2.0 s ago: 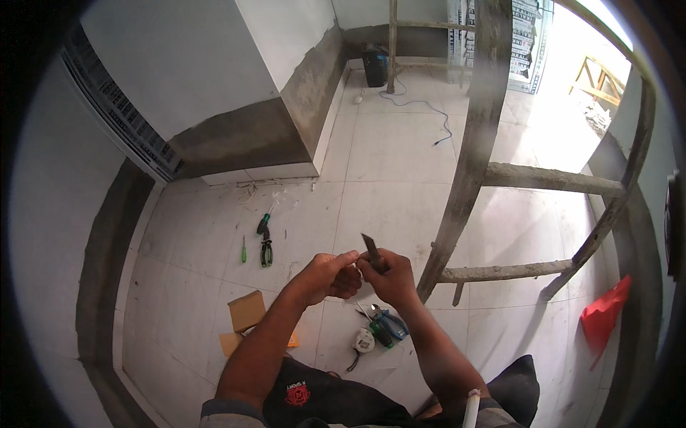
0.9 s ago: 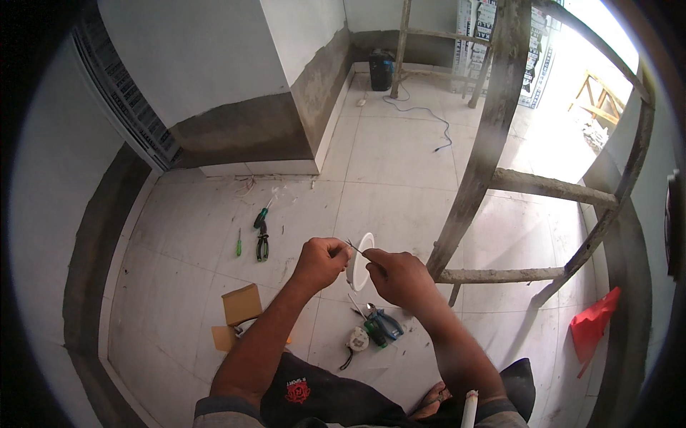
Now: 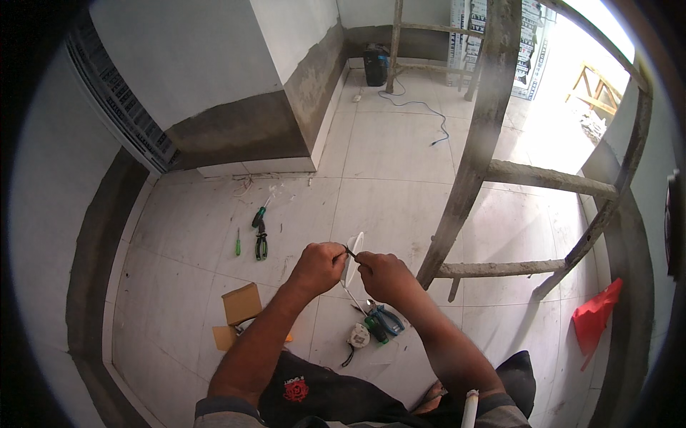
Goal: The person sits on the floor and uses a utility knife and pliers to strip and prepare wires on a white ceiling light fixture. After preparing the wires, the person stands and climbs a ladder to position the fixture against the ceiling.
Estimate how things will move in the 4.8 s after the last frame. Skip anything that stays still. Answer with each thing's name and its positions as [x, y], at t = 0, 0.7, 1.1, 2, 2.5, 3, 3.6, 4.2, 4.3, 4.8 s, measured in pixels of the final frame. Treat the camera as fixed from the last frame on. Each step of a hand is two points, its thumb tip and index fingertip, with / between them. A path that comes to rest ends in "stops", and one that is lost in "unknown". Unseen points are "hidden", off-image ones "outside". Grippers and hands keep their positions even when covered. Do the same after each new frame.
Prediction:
round white ceiling light fixture: [353, 261] [366, 274] [360, 284] [371, 287] [364, 274] [356, 259] [348, 278] [368, 287] [370, 286] [376, 279]
utility knife: [356, 257] [376, 245] [371, 248] [381, 249] [381, 252] [368, 253] [369, 257] [382, 252] [384, 251] [389, 255]
left hand: [345, 256]/[341, 257] [355, 254]/[354, 263] [361, 263]/[358, 279] [359, 276]/[352, 285] [359, 260]/[364, 277] [354, 258]/[354, 276] [356, 275]/[353, 279] [363, 291]/[355, 293] [365, 292]/[356, 294] [360, 289]/[358, 289]
right hand: [362, 268]/[360, 262] [367, 254]/[366, 250] [364, 254]/[368, 255] [370, 247]/[372, 249] [365, 256]/[366, 257] [362, 257]/[370, 257] [362, 258]/[373, 260] [376, 258]/[384, 258] [378, 255]/[387, 257] [376, 256]/[377, 254]

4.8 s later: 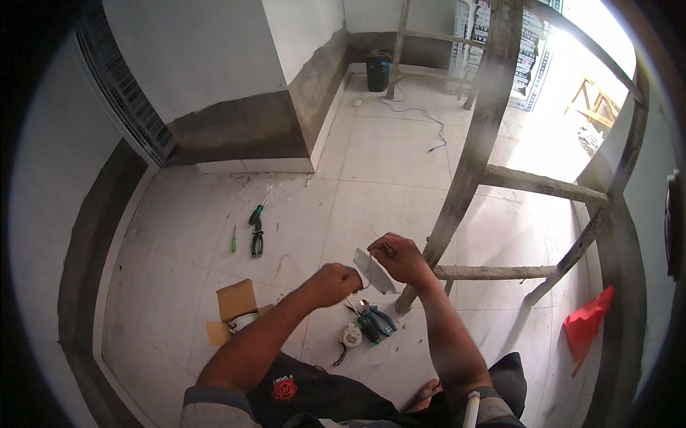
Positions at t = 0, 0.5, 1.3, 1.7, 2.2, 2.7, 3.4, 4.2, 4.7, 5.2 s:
round white ceiling light fixture: [374, 272] [362, 269] [349, 263] [342, 245] [350, 260] [341, 251] [345, 165] [257, 132] [233, 197] [230, 241]
utility knife: [387, 249] [390, 241] [389, 240] [385, 249] [377, 254] [372, 236] [363, 136] [297, 138] [264, 183] [255, 223]
left hand: [358, 281]/[357, 282] [360, 256]/[359, 254] [345, 239]/[345, 239] [329, 230]/[329, 230] [347, 256]/[347, 246] [346, 227]/[346, 224] [344, 143]/[348, 148] [256, 107]/[261, 112] [237, 157]/[240, 164] [234, 212]/[240, 215]
right hand: [375, 249]/[376, 248] [367, 247]/[366, 243] [369, 241]/[372, 240] [367, 242]/[367, 242] [362, 242]/[363, 242] [355, 223]/[353, 227] [352, 138]/[350, 130] [276, 148]/[283, 147] [250, 187]/[258, 191] [237, 226]/[244, 230]

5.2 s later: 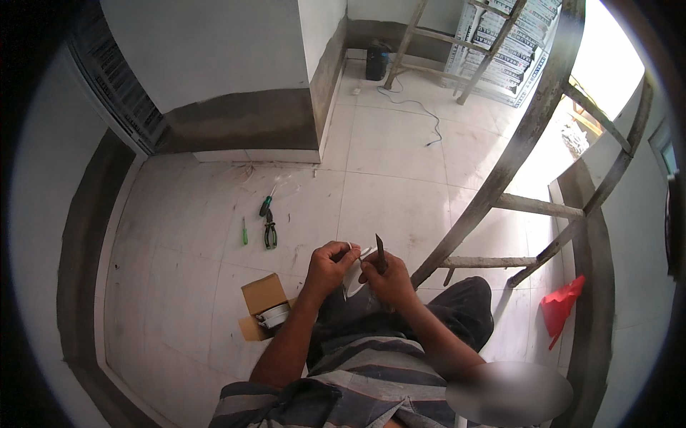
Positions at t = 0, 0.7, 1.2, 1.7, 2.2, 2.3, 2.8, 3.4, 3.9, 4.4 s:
round white ceiling light fixture: [355, 274] [361, 281] [365, 289] [365, 279] [354, 279] [356, 279] [366, 298] [345, 265] [325, 279] [319, 303]
utility knife: [382, 260] [382, 281] [390, 285] [386, 285] [375, 290] [376, 291] [388, 281] [408, 266] [406, 296] [406, 296]
left hand: [357, 250]/[355, 250] [355, 263]/[346, 270] [344, 272]/[340, 272] [352, 265]/[352, 267] [339, 256]/[338, 261] [341, 259]/[338, 263] [357, 274]/[355, 286] [337, 265]/[340, 270] [316, 278]/[312, 276] [326, 299]/[324, 298]
right hand: [365, 263]/[367, 264] [368, 283]/[372, 284] [375, 290]/[376, 289] [372, 287]/[375, 285] [365, 290]/[366, 287] [366, 292]/[366, 290] [367, 288]/[367, 289] [404, 277]/[405, 271] [393, 291]/[395, 282] [396, 310]/[398, 294]

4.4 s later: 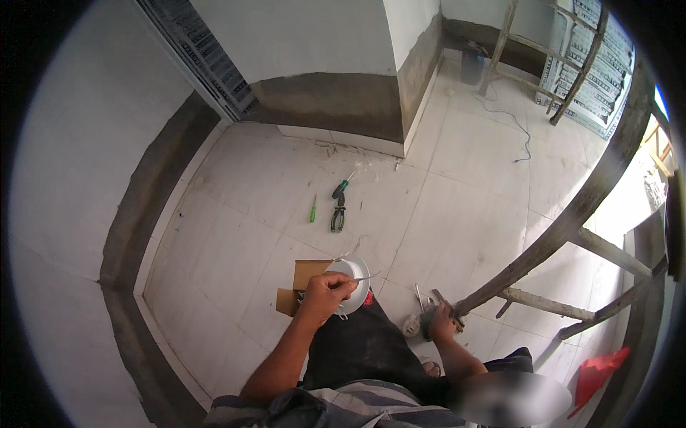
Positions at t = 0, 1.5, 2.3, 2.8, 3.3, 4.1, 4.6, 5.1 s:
round white ceiling light fixture: [347, 285] [397, 253] [386, 264] [386, 267] [391, 267] [400, 275] [401, 279] [403, 289]
blue-handled cutting pliers: [434, 311] [413, 284] [413, 283] [411, 292] [415, 293] [424, 300] [416, 303] [426, 310]
left hand: [355, 283]/[355, 282] [399, 265]/[397, 269] [394, 269]/[391, 272] [387, 276]/[385, 278] [401, 285]/[400, 291] [405, 294]/[411, 299] [407, 291]/[405, 300] [408, 307]/[407, 313]
right hand: [435, 320]/[444, 304] [408, 301]/[423, 274] [406, 293]/[417, 290] [407, 304]/[415, 288] [417, 305]/[424, 292] [425, 313]/[430, 297] [417, 318]/[425, 296] [425, 318]/[433, 306]

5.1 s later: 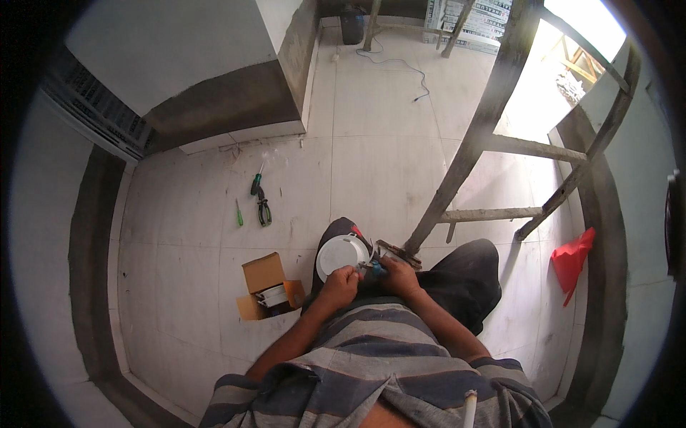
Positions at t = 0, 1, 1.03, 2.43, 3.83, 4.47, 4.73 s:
round white ceiling light fixture: [343, 259] [325, 244] [325, 244] [371, 266] [361, 272] [369, 263] [378, 265]
blue-handled cutting pliers: [375, 270] [387, 254] [385, 254] [403, 246] [412, 230] [414, 224] [421, 221]
left hand: [355, 273]/[357, 279] [339, 252]/[342, 254] [338, 251]/[342, 253] [365, 233]/[365, 233] [363, 235]/[364, 242] [366, 229]/[366, 228] [385, 242]/[388, 234]
right hand: [377, 277]/[379, 264] [370, 268]/[374, 258] [365, 271]/[370, 259] [401, 263]/[400, 228] [401, 243]/[399, 246] [390, 243]/[390, 231] [407, 225]/[402, 217]

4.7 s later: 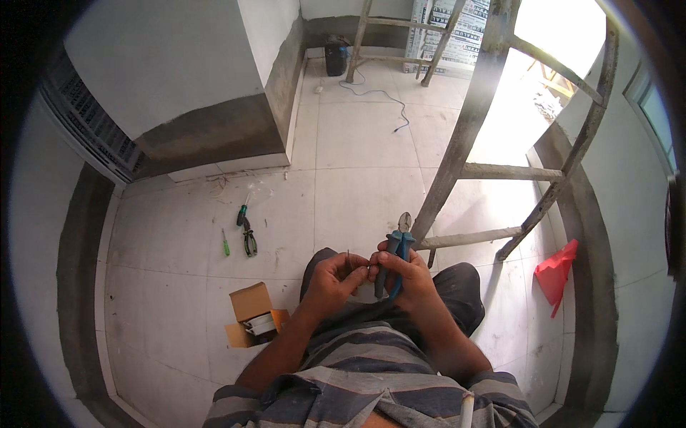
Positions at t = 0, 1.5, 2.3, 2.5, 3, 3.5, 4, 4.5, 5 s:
round white ceiling light fixture: [359, 291] [354, 281] [323, 221] [326, 216] [339, 255] [359, 264] [341, 242] [329, 262] [321, 264]
blue-handled cutting pliers: [397, 251] [378, 251] [350, 238] [354, 232] [350, 233] [364, 238] [361, 221] [346, 224] [334, 247]
left hand: [365, 271]/[368, 264] [354, 248]/[357, 253] [333, 228]/[332, 227] [339, 227]/[336, 227] [341, 239]/[341, 241] [352, 247]/[353, 249] [327, 240]/[335, 235] [319, 247]/[320, 245] [312, 249]/[312, 248]
right hand: [384, 255]/[380, 248] [379, 263]/[378, 243] [349, 246]/[350, 237] [352, 238]/[355, 234] [345, 241]/[342, 236] [357, 247]/[357, 243] [350, 230]/[349, 229] [339, 237]/[336, 233] [342, 258]/[327, 237]

